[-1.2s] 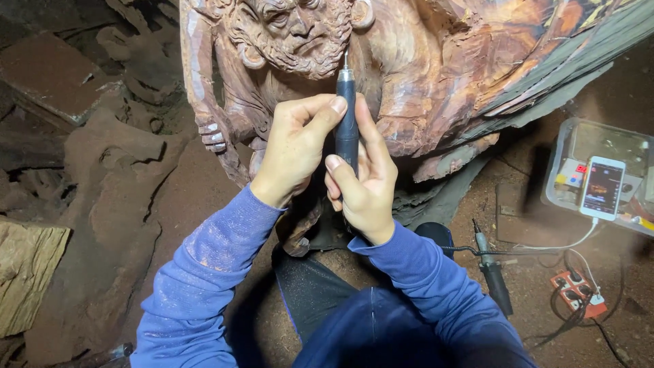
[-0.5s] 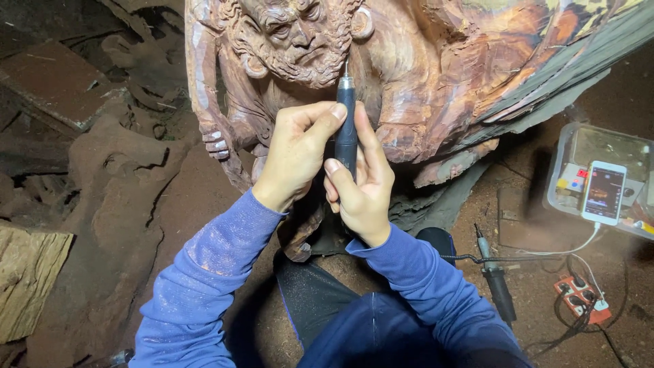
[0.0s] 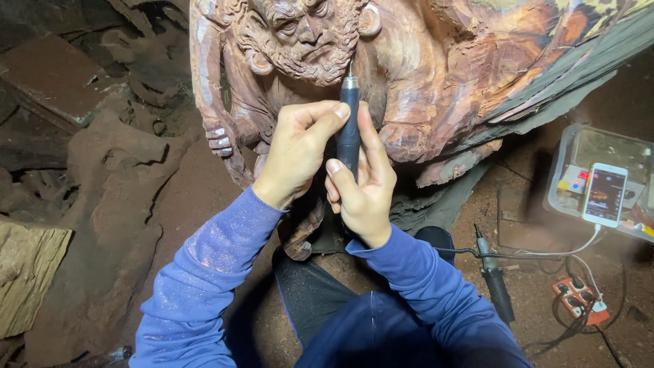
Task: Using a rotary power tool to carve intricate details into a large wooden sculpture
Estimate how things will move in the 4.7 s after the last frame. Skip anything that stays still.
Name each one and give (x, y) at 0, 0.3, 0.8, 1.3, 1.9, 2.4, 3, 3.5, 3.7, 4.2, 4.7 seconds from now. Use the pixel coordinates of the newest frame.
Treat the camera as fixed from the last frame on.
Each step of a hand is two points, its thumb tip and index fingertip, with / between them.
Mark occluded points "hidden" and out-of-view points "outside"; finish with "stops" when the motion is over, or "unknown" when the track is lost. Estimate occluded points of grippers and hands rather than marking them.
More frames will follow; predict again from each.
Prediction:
black rotary carving tool: (348, 131) (350, 127) (347, 132) (347, 131) (344, 137) (335, 138) (331, 145) (329, 139) (331, 143) stops
left hand: (344, 111)/(356, 116) (349, 108)/(364, 115) (341, 112)/(353, 115) (345, 111)/(359, 116) (347, 115)/(359, 120) (339, 116)/(351, 123) (333, 118)/(343, 120) (335, 115)/(348, 119) stops
right hand: (332, 161)/(367, 111) (334, 158)/(369, 110) (331, 161)/(365, 114) (330, 160)/(365, 114) (326, 166)/(362, 120) (316, 166)/(355, 120) (312, 168)/(355, 126) (309, 163)/(354, 120) (312, 165)/(356, 122) (311, 166)/(357, 122) (309, 168)/(353, 127)

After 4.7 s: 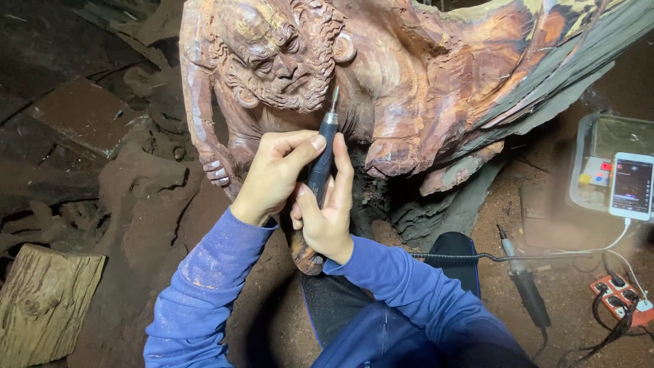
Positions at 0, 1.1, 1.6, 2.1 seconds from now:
black rotary carving tool: (321, 163) (372, 259) (382, 266) (392, 259)
left hand: (324, 139)/(336, 138) (359, 245)/(372, 244) (373, 246)/(384, 246) (381, 242)/(393, 242)
right hand: (305, 185)/(344, 142) (380, 306)/(375, 273) (549, 313)/(540, 316) (625, 185)/(638, 179)

